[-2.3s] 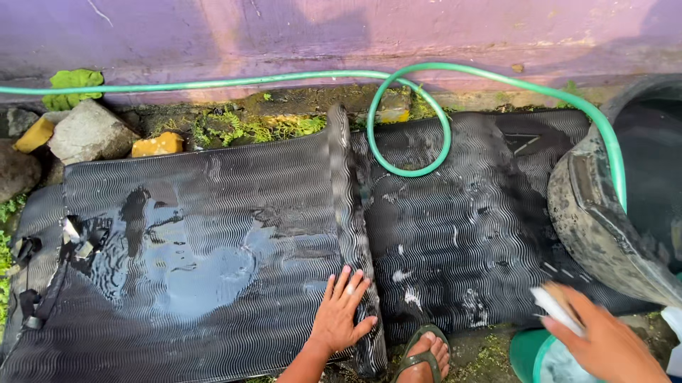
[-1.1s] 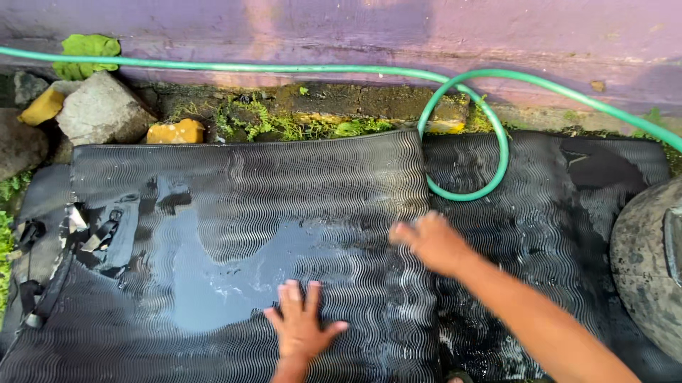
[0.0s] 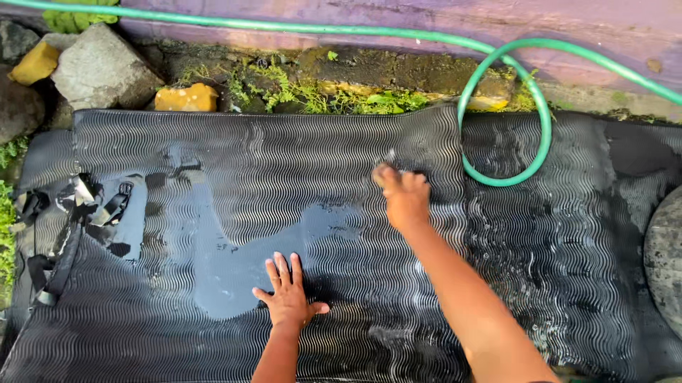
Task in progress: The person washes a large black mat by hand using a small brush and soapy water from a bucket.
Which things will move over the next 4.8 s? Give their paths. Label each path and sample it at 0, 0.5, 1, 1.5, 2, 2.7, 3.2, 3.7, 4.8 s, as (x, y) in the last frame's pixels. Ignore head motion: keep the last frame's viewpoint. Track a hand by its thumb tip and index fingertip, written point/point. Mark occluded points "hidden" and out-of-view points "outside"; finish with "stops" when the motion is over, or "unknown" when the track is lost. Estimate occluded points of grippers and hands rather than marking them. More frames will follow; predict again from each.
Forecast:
small scrub brush: (384, 173) (373, 194) (349, 292) (393, 362) (431, 376) (454, 293) (420, 287) (366, 287) (319, 218)
right hand: (385, 201)/(380, 179) (367, 218)/(377, 214) (344, 300)/(360, 310) (394, 353)/(386, 348) (428, 375)/(426, 365) (463, 314)/(454, 301) (418, 270)/(430, 296) (379, 286)/(375, 268) (342, 220)/(328, 203)

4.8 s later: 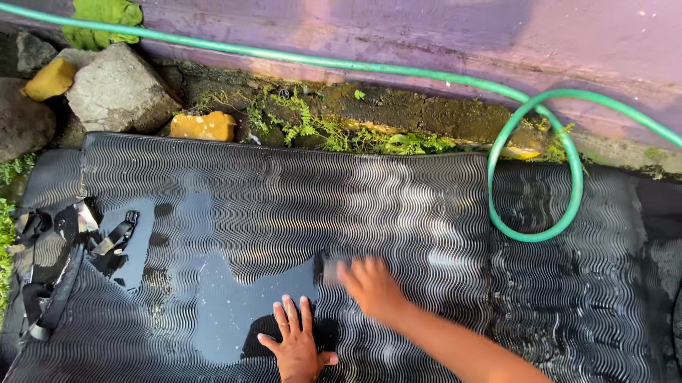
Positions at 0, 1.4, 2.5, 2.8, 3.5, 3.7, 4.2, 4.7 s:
small scrub brush: (335, 271) (463, 235) (408, 284) (404, 211) (398, 197) (355, 338) (387, 255) (415, 225)
right hand: (359, 275)/(346, 256) (456, 247)/(470, 228) (406, 277)/(408, 266) (407, 226)/(414, 219) (396, 224)/(392, 203) (380, 340)/(361, 315) (405, 281)/(398, 256) (417, 255)/(415, 227)

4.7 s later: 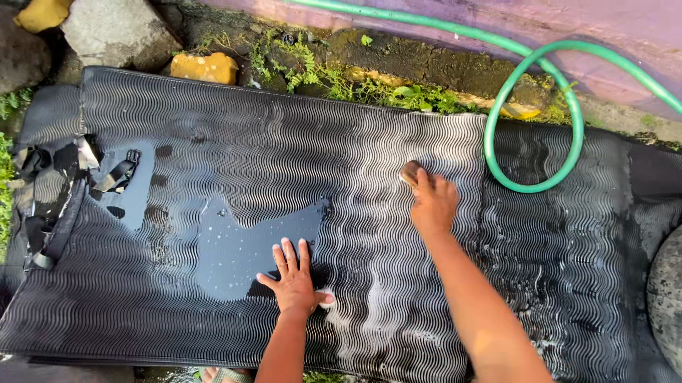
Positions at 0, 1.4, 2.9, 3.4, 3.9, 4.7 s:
small scrub brush: (412, 173) (359, 338) (345, 319) (362, 258) (378, 124) (319, 182)
right hand: (413, 204)/(413, 175) (366, 337)/(367, 330) (353, 338)/(348, 318) (370, 281)/(370, 257) (387, 154)/(379, 126) (338, 192)/(328, 171)

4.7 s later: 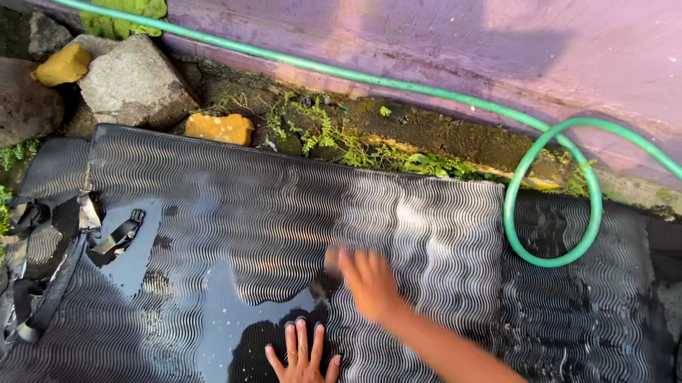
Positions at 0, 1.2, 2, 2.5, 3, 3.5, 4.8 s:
small scrub brush: (336, 260) (403, 286) outside outside outside (345, 365) outside
left hand: (340, 353)/(320, 323) (342, 360)/(322, 328) (344, 364)/(325, 331) (344, 367)/(326, 335) outside/(320, 361) outside/(299, 369) outside/(301, 366)
right hand: (355, 270)/(347, 248) (410, 290)/(414, 277) outside outside outside outside/(357, 365) outside

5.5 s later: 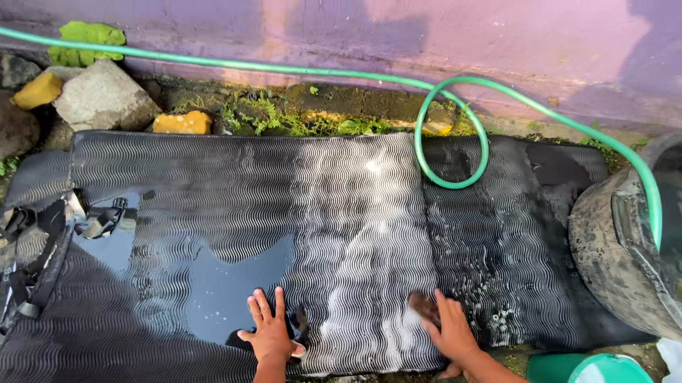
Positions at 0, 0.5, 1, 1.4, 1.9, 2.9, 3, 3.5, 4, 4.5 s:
small scrub brush: (423, 306) (413, 270) (508, 229) (575, 259) outside (409, 266) (395, 291) (362, 251) (350, 231) (350, 235)
black wavy-ribbed mat with straps: (234, 259) (243, 258) (330, 223) (366, 232) (372, 229) stops
left hand: (301, 350)/(276, 288) (301, 352)/(276, 292) (352, 318)/(336, 267) (346, 332)/(333, 281) (367, 365)/(354, 300) (316, 322)/(284, 276) stops
right hand: (422, 321)/(426, 296) (406, 288)/(419, 270) (495, 252)/(515, 233) (570, 278)/(582, 262) outside (414, 292)/(412, 263) (405, 306)/(402, 277) (362, 244)/(371, 237) (363, 246)/(359, 227) (358, 255)/(353, 237)

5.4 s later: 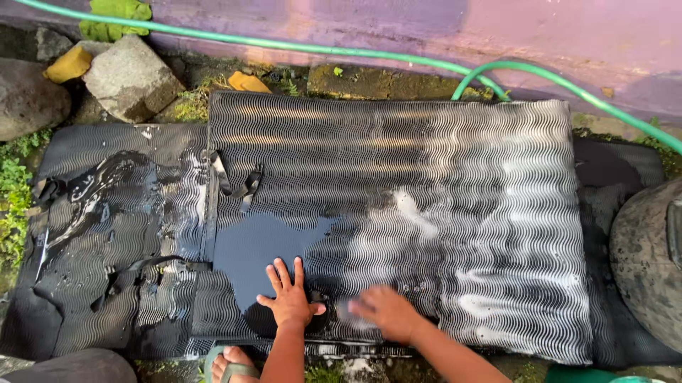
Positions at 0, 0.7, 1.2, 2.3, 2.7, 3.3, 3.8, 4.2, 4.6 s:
small scrub brush: (350, 310) (397, 243) (418, 243) (433, 247) (432, 284) (439, 277) (386, 323) (401, 257) (480, 287)
right hand: (355, 317)/(356, 304) (397, 265)/(396, 244) (420, 259)/(426, 246) (431, 269)/(434, 245) (431, 300)/(442, 275) (443, 297)/(437, 275) (409, 331)/(379, 318) (396, 276)/(400, 258) (495, 301)/(473, 276)

